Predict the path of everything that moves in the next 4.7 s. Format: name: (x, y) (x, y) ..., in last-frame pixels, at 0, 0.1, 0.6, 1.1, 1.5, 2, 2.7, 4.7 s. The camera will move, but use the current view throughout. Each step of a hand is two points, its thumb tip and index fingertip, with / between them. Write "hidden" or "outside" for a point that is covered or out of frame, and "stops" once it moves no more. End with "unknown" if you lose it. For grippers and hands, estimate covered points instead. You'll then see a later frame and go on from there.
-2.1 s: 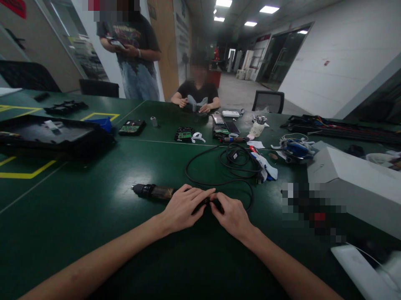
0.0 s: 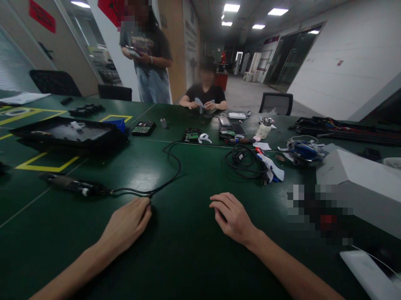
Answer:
black electric screwdriver: (75, 185) (92, 189) (156, 198) (160, 188) (166, 187) (172, 190) (172, 189) (175, 188)
black power cable: (174, 173) (184, 179) (215, 175) (218, 173) (218, 175) (220, 179) stops
left hand: (151, 207)/(151, 206) (173, 209)/(172, 211) (189, 225)/(195, 215) (188, 198)/(193, 191) (197, 194)/(198, 189) (205, 202)/(209, 194) (207, 201)/(211, 195) (207, 220)/(215, 216)
right hand: (218, 210)/(209, 206) (217, 212)/(206, 206) (216, 212)/(209, 209) (222, 204)/(217, 201) (219, 207)/(209, 204) (219, 205)/(214, 201) (217, 200)/(213, 197) (217, 200)/(213, 198)

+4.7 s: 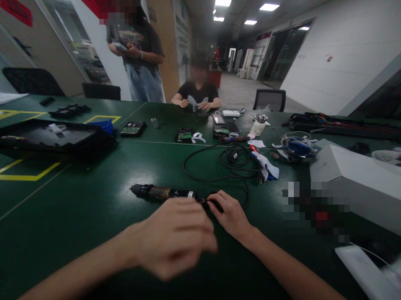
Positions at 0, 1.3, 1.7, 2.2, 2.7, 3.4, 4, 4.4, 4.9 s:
left hand: (199, 228)/(208, 223) (203, 204)/(202, 199) stops

